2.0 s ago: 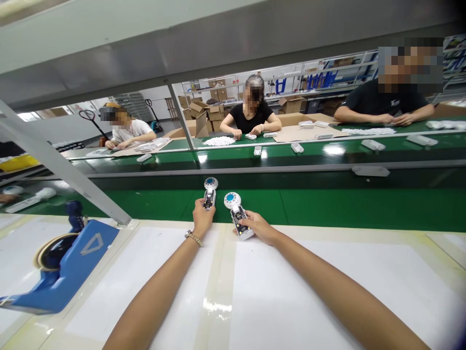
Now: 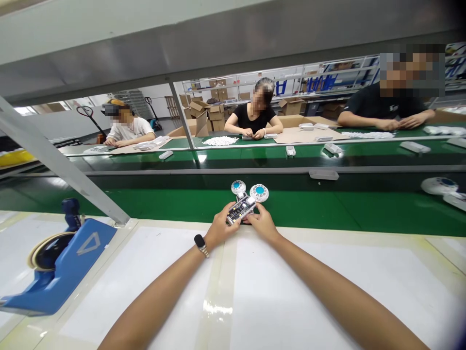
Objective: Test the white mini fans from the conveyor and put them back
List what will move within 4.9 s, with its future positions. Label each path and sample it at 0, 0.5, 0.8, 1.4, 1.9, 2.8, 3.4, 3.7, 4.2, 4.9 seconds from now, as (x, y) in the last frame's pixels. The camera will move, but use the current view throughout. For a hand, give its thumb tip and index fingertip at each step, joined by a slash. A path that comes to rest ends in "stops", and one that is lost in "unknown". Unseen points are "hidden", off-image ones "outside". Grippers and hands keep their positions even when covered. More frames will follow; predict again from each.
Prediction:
white mini fan with blue center: (246, 205) (255, 204) (244, 215) stops
left hand: (239, 220)/(236, 204) (252, 235)/(252, 212) (242, 220)/(238, 209) (242, 218)/(238, 208) (241, 217)/(238, 208) (239, 216)/(237, 209) (244, 220)/(240, 206) stops
right hand: (246, 215)/(248, 202) (250, 207)/(253, 195) (242, 216)/(244, 206) (244, 215)/(243, 208) (244, 217)/(241, 207) (243, 218)/(243, 208) (245, 220)/(243, 206) (245, 221)/(242, 207) stops

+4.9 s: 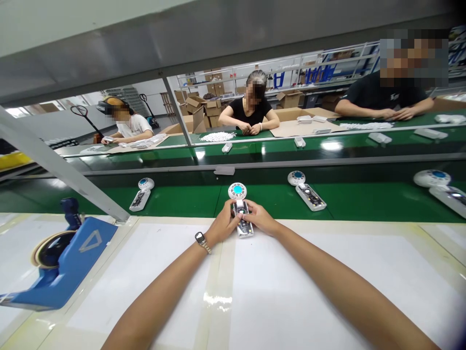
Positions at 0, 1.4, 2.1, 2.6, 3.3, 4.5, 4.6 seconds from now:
white mini fan with blue center: (306, 192) (306, 192) (306, 192) (306, 192) (306, 192) (199, 190) (199, 190)
left hand: (241, 215)/(238, 202) (240, 213)/(237, 204) (240, 212)/(237, 204) (240, 212)/(237, 204) (240, 212)/(238, 204) (201, 197)/(195, 196) (202, 198)/(194, 196)

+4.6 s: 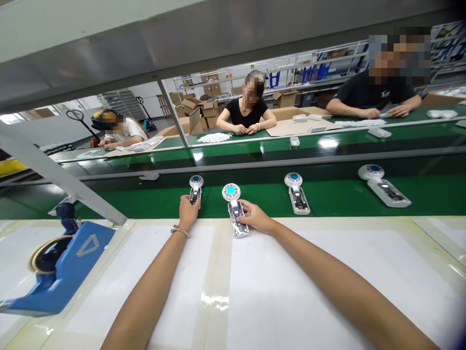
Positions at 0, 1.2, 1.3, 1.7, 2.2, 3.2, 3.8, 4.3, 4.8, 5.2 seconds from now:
white mini fan with blue center: (235, 210) (234, 210) (234, 210) (244, 202) (269, 188) (235, 185) stops
white mini fan with blue center: (195, 192) (199, 181) (197, 180) (194, 191) (203, 197) (209, 204) (223, 210) stops
white mini fan with blue center: (296, 193) (296, 193) (296, 193) (296, 193) (296, 193) (221, 212) (243, 209) stops
left hand: (199, 199)/(191, 197) (197, 194)/(198, 190) (198, 194)/(200, 191) (210, 198)/(207, 193) (211, 198)/(208, 194) (213, 200)/(213, 199) (227, 215)/(226, 205) stops
right hand: (236, 221)/(234, 203) (236, 220)/(234, 202) (236, 220)/(234, 202) (246, 199)/(245, 194) (271, 189)/(275, 177) (225, 226)/(224, 211) (243, 215)/(244, 205) (242, 218)/(243, 206) stops

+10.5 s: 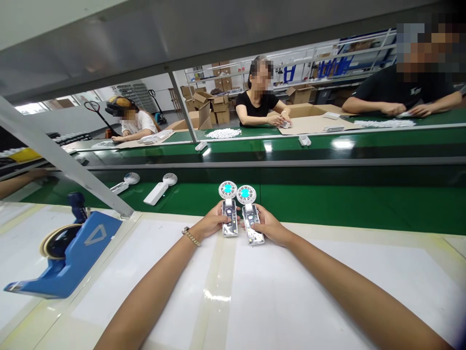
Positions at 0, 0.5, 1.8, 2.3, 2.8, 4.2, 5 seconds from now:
white mini fan with blue center: (229, 209) (229, 209) (184, 193) stops
white mini fan with blue center: (250, 214) (250, 214) (258, 193) (242, 182) (229, 173) (126, 187) (126, 187)
white mini fan with blue center: (160, 190) (160, 190) (160, 190) (163, 168) (164, 156) (222, 204) (225, 206)
left hand: (232, 220)/(233, 205) (233, 220)/(233, 205) (194, 177)/(193, 185) unknown
right hand: (249, 227)/(247, 208) (249, 227)/(247, 207) (276, 195)/(276, 194) unknown

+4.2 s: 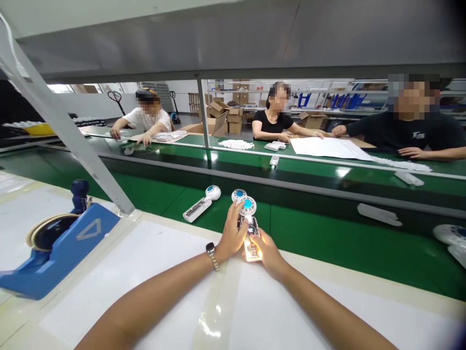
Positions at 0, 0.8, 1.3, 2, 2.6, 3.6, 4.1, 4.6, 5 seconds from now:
white mini fan with blue center: (250, 229) (249, 230) (251, 230) (252, 230) (262, 213) (220, 196) stops
white mini fan with blue center: (454, 243) (454, 243) (454, 243) (454, 243) (454, 243) (326, 227) (297, 229) (248, 249) (222, 224)
translucent gray plastic cover: (379, 215) (379, 215) (379, 215) (379, 215) (379, 215) (379, 215) (379, 215) (379, 215) (249, 189)
left hand: (247, 220)/(246, 203) (245, 219)/(247, 204) (246, 219)/(249, 203) (247, 218)/(250, 204) (251, 221)/(253, 212) (254, 232)/(258, 227) (261, 234)/(258, 216) (263, 234)/(259, 225) (263, 239)/(259, 226)
right hand: (249, 232)/(248, 229) (249, 236)/(247, 232) (250, 237)/(249, 233) (250, 236)/(250, 233) (259, 225)/(259, 214) (323, 231)/(331, 227) (300, 234)/(302, 228) (283, 220)/(286, 214) (252, 197)/(259, 186)

